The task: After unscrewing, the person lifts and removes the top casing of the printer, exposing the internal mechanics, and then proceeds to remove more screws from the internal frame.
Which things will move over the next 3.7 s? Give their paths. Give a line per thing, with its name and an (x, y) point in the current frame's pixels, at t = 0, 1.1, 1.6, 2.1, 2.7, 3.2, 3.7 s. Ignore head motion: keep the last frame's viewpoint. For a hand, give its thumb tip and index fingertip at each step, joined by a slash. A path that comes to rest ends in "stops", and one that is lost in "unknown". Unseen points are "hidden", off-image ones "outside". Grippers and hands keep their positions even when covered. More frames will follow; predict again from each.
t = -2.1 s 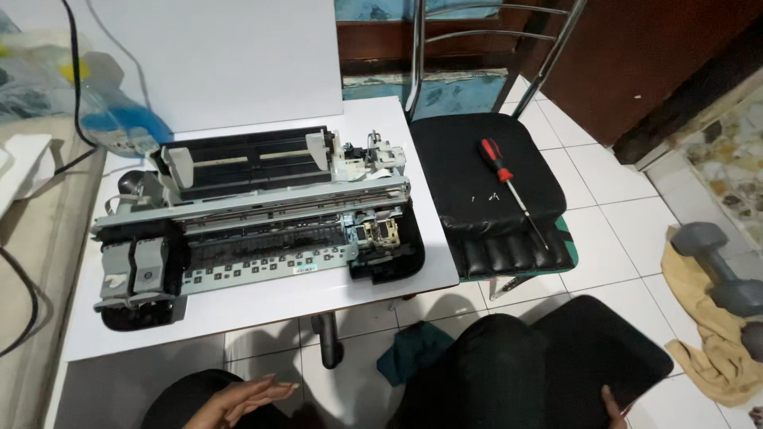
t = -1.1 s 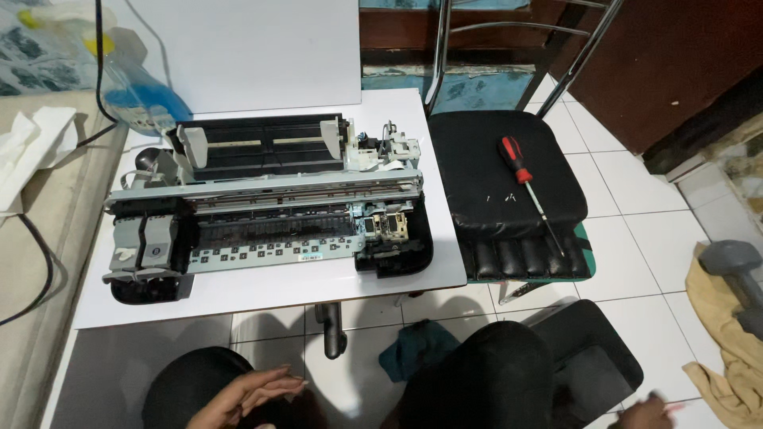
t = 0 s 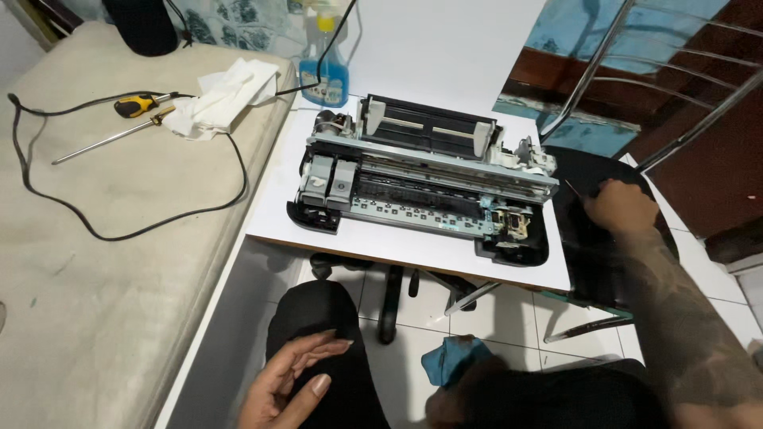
open printer chassis: (423, 176) (423, 176) (423, 176) (423, 176) (439, 185) (431, 180) (431, 180)
grey ink cartridge carriage: (330, 180) (338, 183) (444, 199) (454, 202) stops
left hand: (325, 374)/(332, 333) (365, 190)/(322, 178) (470, 208)/(425, 206) (295, 174)/(295, 192) (300, 192)/(305, 229) (255, 266)/(251, 282) (322, 352)/(283, 381)

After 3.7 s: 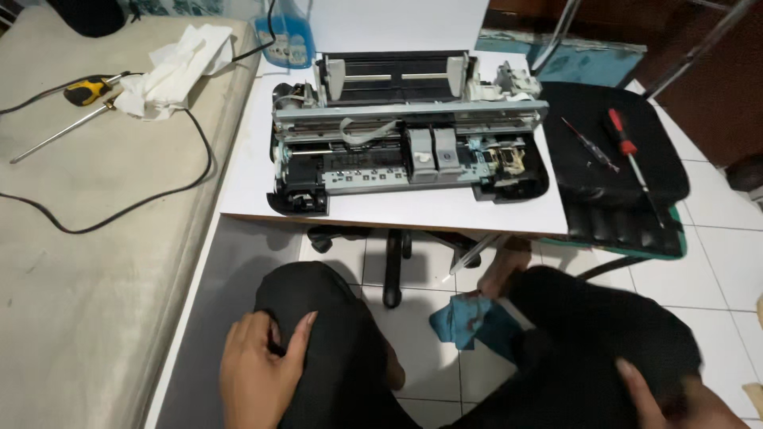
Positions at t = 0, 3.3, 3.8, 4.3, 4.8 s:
open printer chassis: (405, 131) (405, 131) (409, 129) (411, 130) (434, 124)
red and black screwdriver: (629, 153) (634, 122) (721, 38) (487, 189) (553, 138)
grey ink cartridge carriage: (434, 151) (434, 151) (434, 151) (434, 151) (485, 110)
left hand: (311, 318)/(273, 349) (302, 199)/(306, 170) (433, 69)/(408, 68) (439, 75)/(410, 77) (395, 66)/(369, 91)

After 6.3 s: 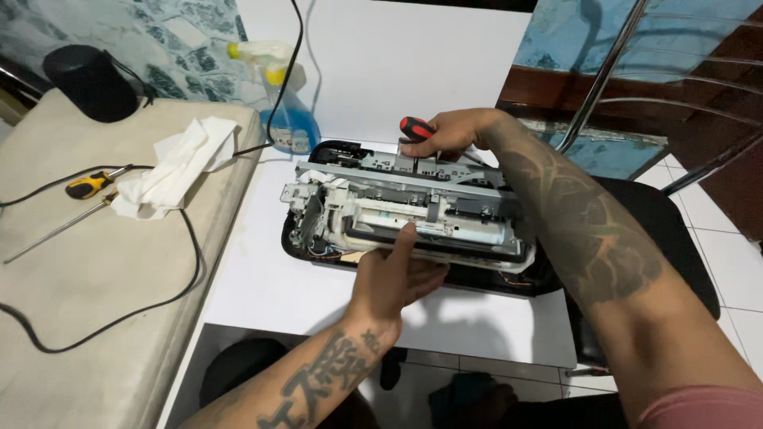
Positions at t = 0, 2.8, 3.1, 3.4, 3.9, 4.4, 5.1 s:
red and black screwdriver: (441, 141) hidden (633, 187) (654, 174) (635, 144) (591, 146) (587, 146)
left hand: (415, 224)/(418, 252) (365, 232)/(364, 219) (365, 234)/(367, 222) (373, 236)/(368, 222) (374, 235)/(368, 220) stops

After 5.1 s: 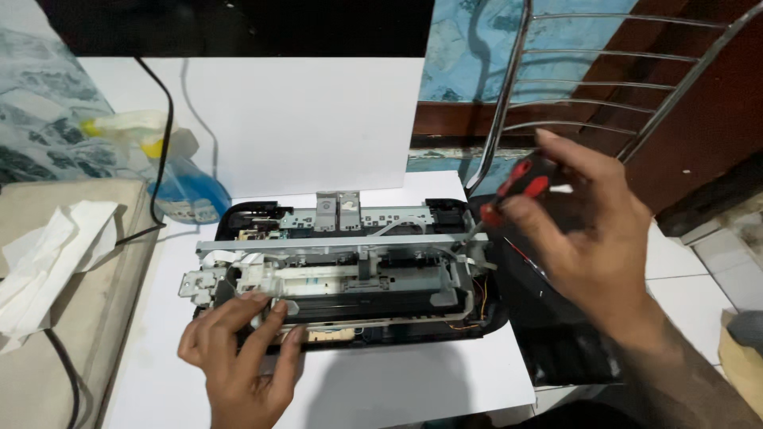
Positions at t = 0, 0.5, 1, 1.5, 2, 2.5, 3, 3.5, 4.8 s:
red and black screwdriver: (501, 205) (519, 209) (511, 205) (501, 203) (508, 199) (513, 194) (521, 193) (508, 194) (506, 202)
left hand: (299, 326)/(284, 306) (445, 286)/(439, 240) (513, 225)/(515, 207) (515, 225)/(515, 180) (516, 214)/(503, 200) (498, 214)/(520, 188) (516, 211)/(524, 169) (506, 214)/(523, 163) (483, 231)/(497, 235)
right hand: (514, 197)/(549, 140) (542, 167)/(554, 146) (533, 182)/(518, 154) (515, 169)/(518, 135) (531, 170)/(531, 125) (534, 177)/(530, 118) (546, 167)/(532, 119) (524, 165)/(525, 110) (528, 179)/(541, 106)

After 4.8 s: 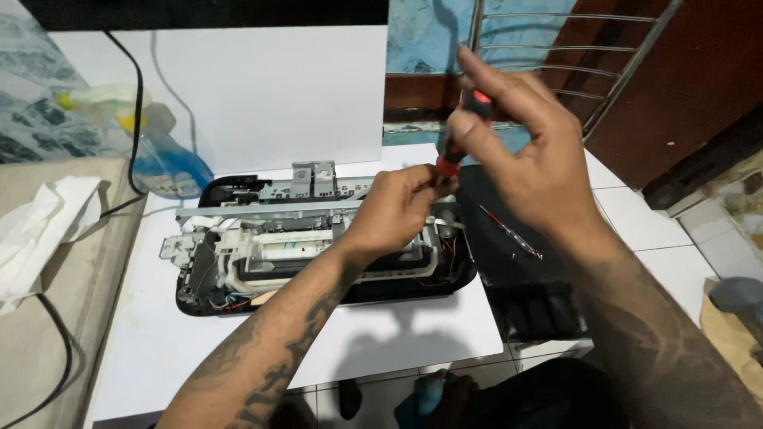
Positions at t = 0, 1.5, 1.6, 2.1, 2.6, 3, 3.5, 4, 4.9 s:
red and black screwdriver: (453, 153) (447, 140) (444, 140) (446, 140) (443, 144) (451, 147) (446, 150) (451, 159) (475, 157)
left hand: (442, 187)/(455, 191) (443, 188)/(442, 184) (433, 186)/(437, 193) (438, 188)/(438, 190) (435, 186)/(439, 180) (430, 189)/(433, 186) (430, 190)/(428, 193) (425, 195)/(435, 191) (410, 181)/(417, 169)
right hand: (459, 121)/(466, 51) (433, 143)/(439, 104) (439, 142)/(437, 108) (434, 150)/(442, 116) (424, 159)/(437, 130) (415, 165)/(436, 151) (417, 173)/(437, 152) (413, 177)/(433, 160) (444, 171)/(468, 118)

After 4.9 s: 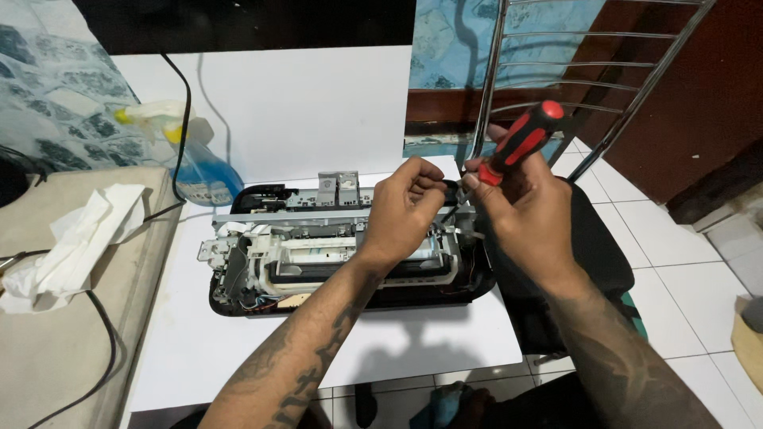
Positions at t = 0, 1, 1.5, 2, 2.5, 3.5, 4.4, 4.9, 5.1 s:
red and black screwdriver: (498, 167) (526, 208) (501, 228) (502, 233) (491, 232) (476, 199) (474, 208) (468, 218) (471, 218)
left hand: (435, 190)/(441, 178) (441, 228)/(453, 212) (440, 228)/(447, 215) (422, 211)/(430, 214) (426, 224)/(428, 235) (426, 233)/(427, 235) stops
right hand: (468, 180)/(492, 131) (487, 213)/(504, 192) (464, 229)/(476, 224) (454, 232)/(473, 224) (453, 233)/(468, 224) (451, 211)/(465, 200) (450, 220)/(459, 208) stops

